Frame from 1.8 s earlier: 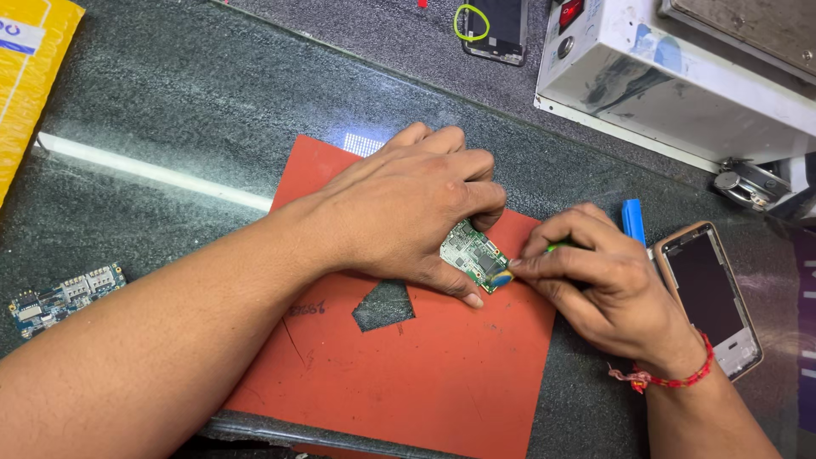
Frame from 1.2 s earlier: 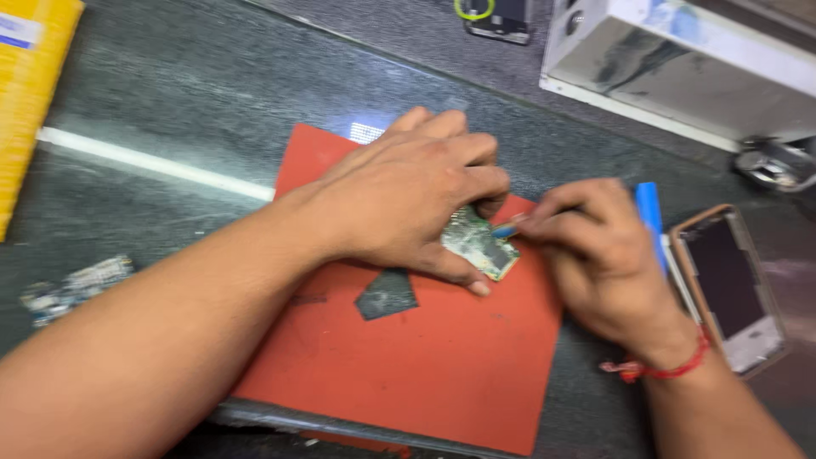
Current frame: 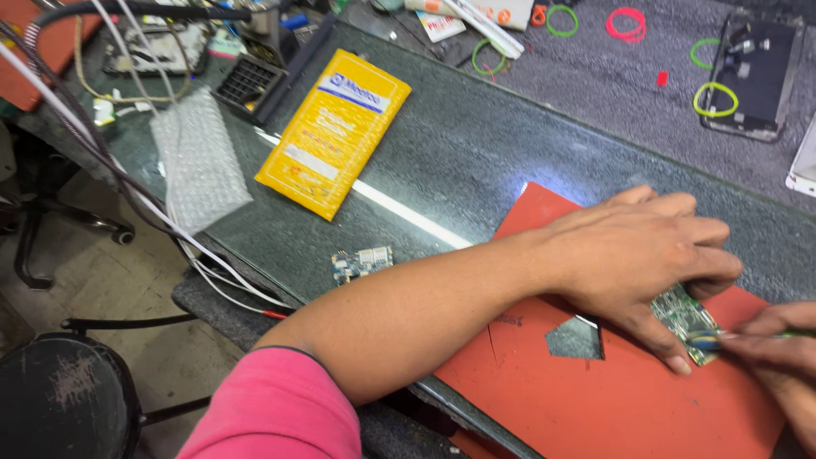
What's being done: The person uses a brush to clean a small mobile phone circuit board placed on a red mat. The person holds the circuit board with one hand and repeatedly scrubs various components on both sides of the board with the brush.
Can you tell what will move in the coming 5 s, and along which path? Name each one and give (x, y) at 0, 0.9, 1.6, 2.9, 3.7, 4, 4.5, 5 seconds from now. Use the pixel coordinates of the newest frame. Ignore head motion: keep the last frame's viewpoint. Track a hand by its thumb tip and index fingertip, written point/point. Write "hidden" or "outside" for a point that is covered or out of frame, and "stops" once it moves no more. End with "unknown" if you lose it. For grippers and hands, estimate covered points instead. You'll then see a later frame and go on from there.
small green circuit board: (686, 324) (685, 320) (670, 314) (670, 311) (686, 335) (680, 331) (677, 331) (681, 339)
blue, yellow and green brush: (739, 338) (734, 337) (719, 340) (736, 329) (768, 330) (741, 330) (727, 333) (725, 326)
left hand: (672, 375)/(688, 296) (671, 378)/(684, 298) (657, 367)/(680, 287) (650, 361)/(675, 292) (625, 369)/(674, 302) (628, 362)/(673, 307) (625, 362)/(673, 309) (623, 369)/(684, 310)
right hand: (742, 347)/(728, 338) (739, 346)/(728, 340) (733, 365)/(716, 347) (746, 345)/(734, 328) (777, 353)/(743, 328) (747, 357)/(715, 342) (734, 361)/(697, 340) (742, 353)/(706, 334)

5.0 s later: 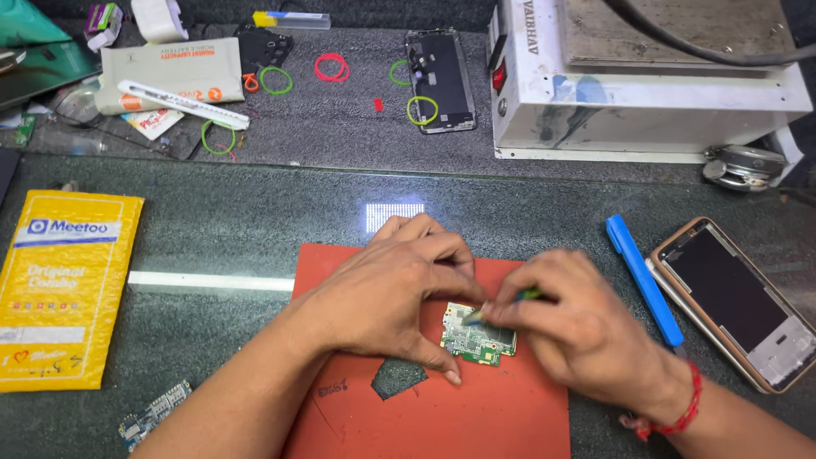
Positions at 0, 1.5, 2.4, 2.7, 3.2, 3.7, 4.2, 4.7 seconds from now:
small green circuit board: (478, 334) (474, 330) (469, 323) (470, 325) (475, 325) (471, 325) (469, 330) (489, 314)
blue, yellow and green brush: (502, 306) (497, 294) (487, 326) (510, 318) (528, 312) (519, 307) (505, 302) (527, 271)
left hand: (449, 387)/(472, 307) (435, 367)/(462, 286) (436, 359)/(455, 302) (439, 360)/(452, 304) (439, 361)/(453, 305) (440, 360)/(451, 303) (436, 366)/(449, 309) (472, 365)/(457, 295)
right hand: (521, 320)/(492, 321) (514, 303)/(484, 305) (509, 338)/(487, 339) (523, 335)/(509, 331) (542, 321)/(528, 317) (541, 325)/(519, 320) (522, 314)/(502, 311) (540, 289)/(520, 282)

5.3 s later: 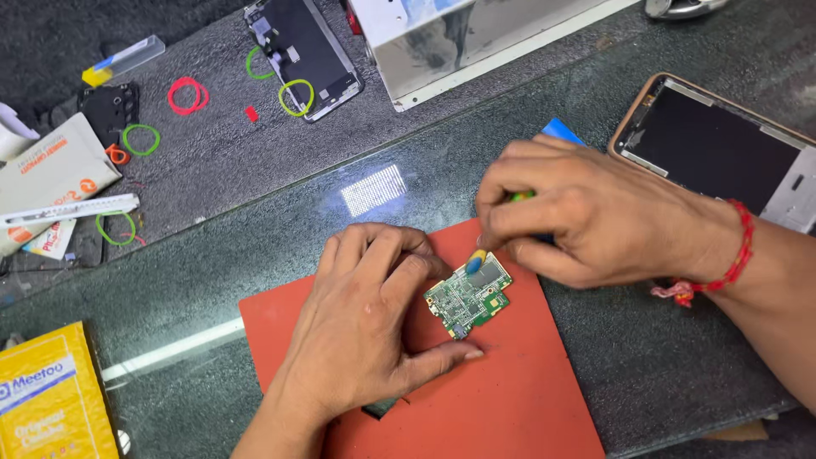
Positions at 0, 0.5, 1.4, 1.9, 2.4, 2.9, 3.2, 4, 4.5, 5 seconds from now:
small green circuit board: (468, 295) (459, 301) (459, 297) (455, 305) (449, 307) (450, 302) (458, 298) (456, 299) (447, 300) (443, 304)
blue, yellow and green brush: (498, 231) (475, 283) (488, 241) (470, 264) (449, 290) (475, 294) (486, 259) (485, 259) (466, 294) (459, 300)
left hand: (474, 356)/(436, 278) (459, 347)/(434, 281) (452, 347)/(430, 280) (456, 351)/(424, 275) (454, 348)/(425, 271) (452, 345)/(426, 274) (452, 347)/(430, 277) (452, 347)/(428, 279) (447, 346)/(427, 274) (443, 350)/(423, 274)
right hand: (513, 251)/(507, 252) (496, 302)/(486, 304) (508, 260)/(492, 260) (488, 285)/(477, 287) (473, 304)/(458, 310) (494, 303)/(481, 304) (508, 280)/(497, 274) (502, 274)/(502, 268) (490, 314)/(495, 308) (487, 320)/(482, 317)

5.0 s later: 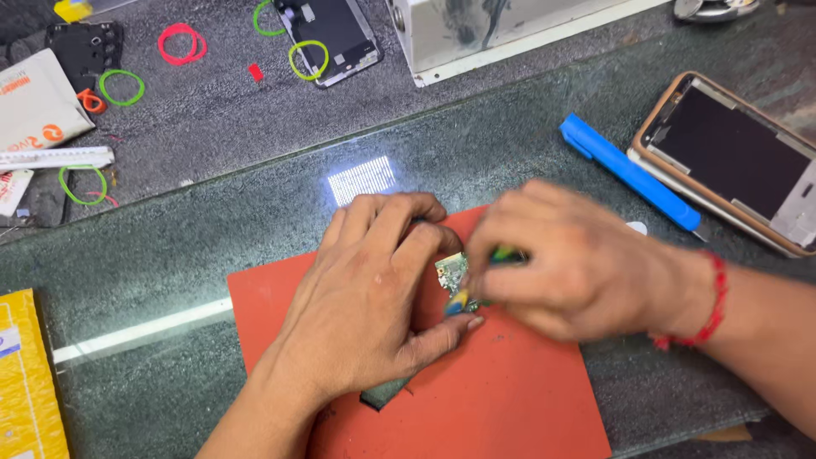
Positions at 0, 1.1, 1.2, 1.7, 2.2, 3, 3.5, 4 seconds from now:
small green circuit board: (467, 279) (478, 270) (483, 269) (429, 267) (437, 291) stops
blue, yellow and green brush: (482, 277) (517, 240) (529, 229) (529, 157) (499, 187) (479, 233) (479, 275) (488, 283)
left hand: (464, 327)/(448, 247) (464, 323)/(449, 249) (463, 321)/(449, 246) (401, 278)/(424, 209) (436, 347)/(441, 216) (437, 339)/(439, 205) (438, 336)/(448, 217) (425, 334)/(445, 219)
right hand: (510, 298)/(507, 294) (536, 268)/(538, 260) (552, 251)/(547, 249) (529, 169)/(524, 155) (507, 192)/(486, 180) (495, 246)/(473, 245) (508, 279)/(477, 286) (519, 292)/(485, 295)

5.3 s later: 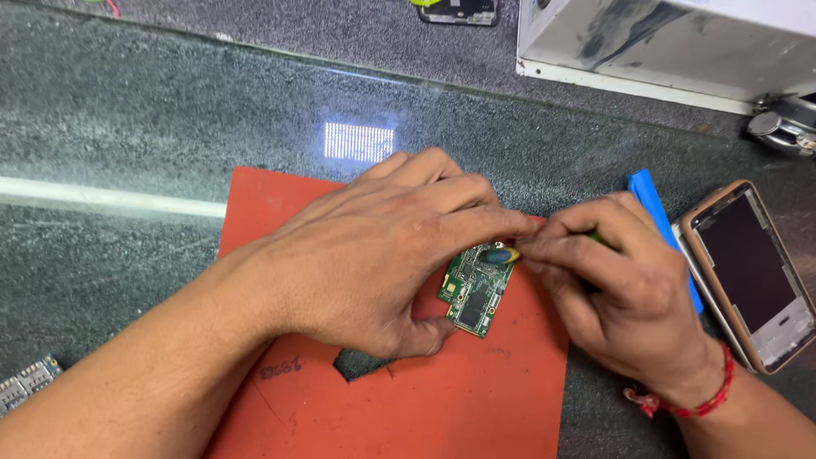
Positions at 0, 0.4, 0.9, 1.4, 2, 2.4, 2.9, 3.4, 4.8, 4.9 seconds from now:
small green circuit board: (477, 287) (485, 271) (487, 275) (484, 280) (485, 287) (471, 294) (471, 306) (472, 302) (474, 293) (474, 290)
blue, yellow and green brush: (546, 247) (522, 268) (526, 260) (528, 267) (550, 244) (512, 287) (520, 285) (534, 265) (541, 253) (519, 282)
left hand: (430, 332)/(526, 228) (464, 324)/(519, 216) (471, 326)/(523, 222) (470, 334)/(523, 227) (461, 340)/(525, 233) (466, 361)/(502, 232) (464, 372)/(481, 258) (464, 369)/(475, 253) (464, 363)/(513, 242) (443, 341)/(518, 236)
right hand: (536, 258)/(527, 245) (535, 282)/(519, 276) (539, 281)/(509, 275) (524, 289)/(507, 283) (550, 257)/(529, 249) (522, 306)/(499, 303) (539, 305)/(509, 297) (541, 284)/(525, 273) (537, 261)/(532, 252) (526, 299)/(517, 290)

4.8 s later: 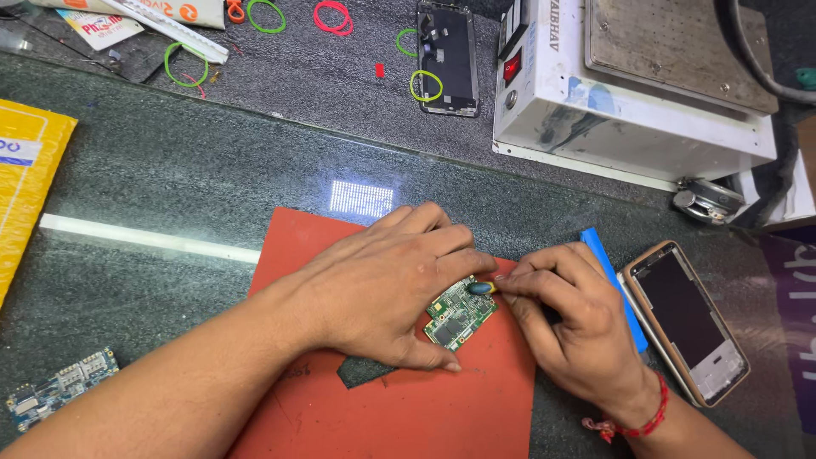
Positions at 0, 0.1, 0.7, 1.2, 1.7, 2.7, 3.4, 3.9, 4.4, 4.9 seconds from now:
small green circuit board: (459, 312) (459, 309) (461, 306) (467, 294) (466, 305) (474, 322) stops
blue, yellow and green brush: (513, 286) (495, 309) (497, 314) (516, 284) (501, 311) (517, 304) (524, 301) (532, 298) (526, 307) (520, 308)
left hand: (449, 372)/(490, 272) (433, 353)/(494, 267) (440, 340)/(486, 274) (451, 328)/(469, 264) (454, 338)/(486, 266) (450, 352)/(473, 297) (446, 352)/(469, 293) stops
right hand: (510, 293)/(506, 283) (501, 324)/(494, 314) (502, 330)/(497, 322) (516, 292)/(514, 282) (507, 327)/(500, 317) (525, 321)/(518, 317) (534, 316)/(523, 304) (534, 306)/(524, 298) (527, 316)/(520, 306) (520, 324)/(513, 315)

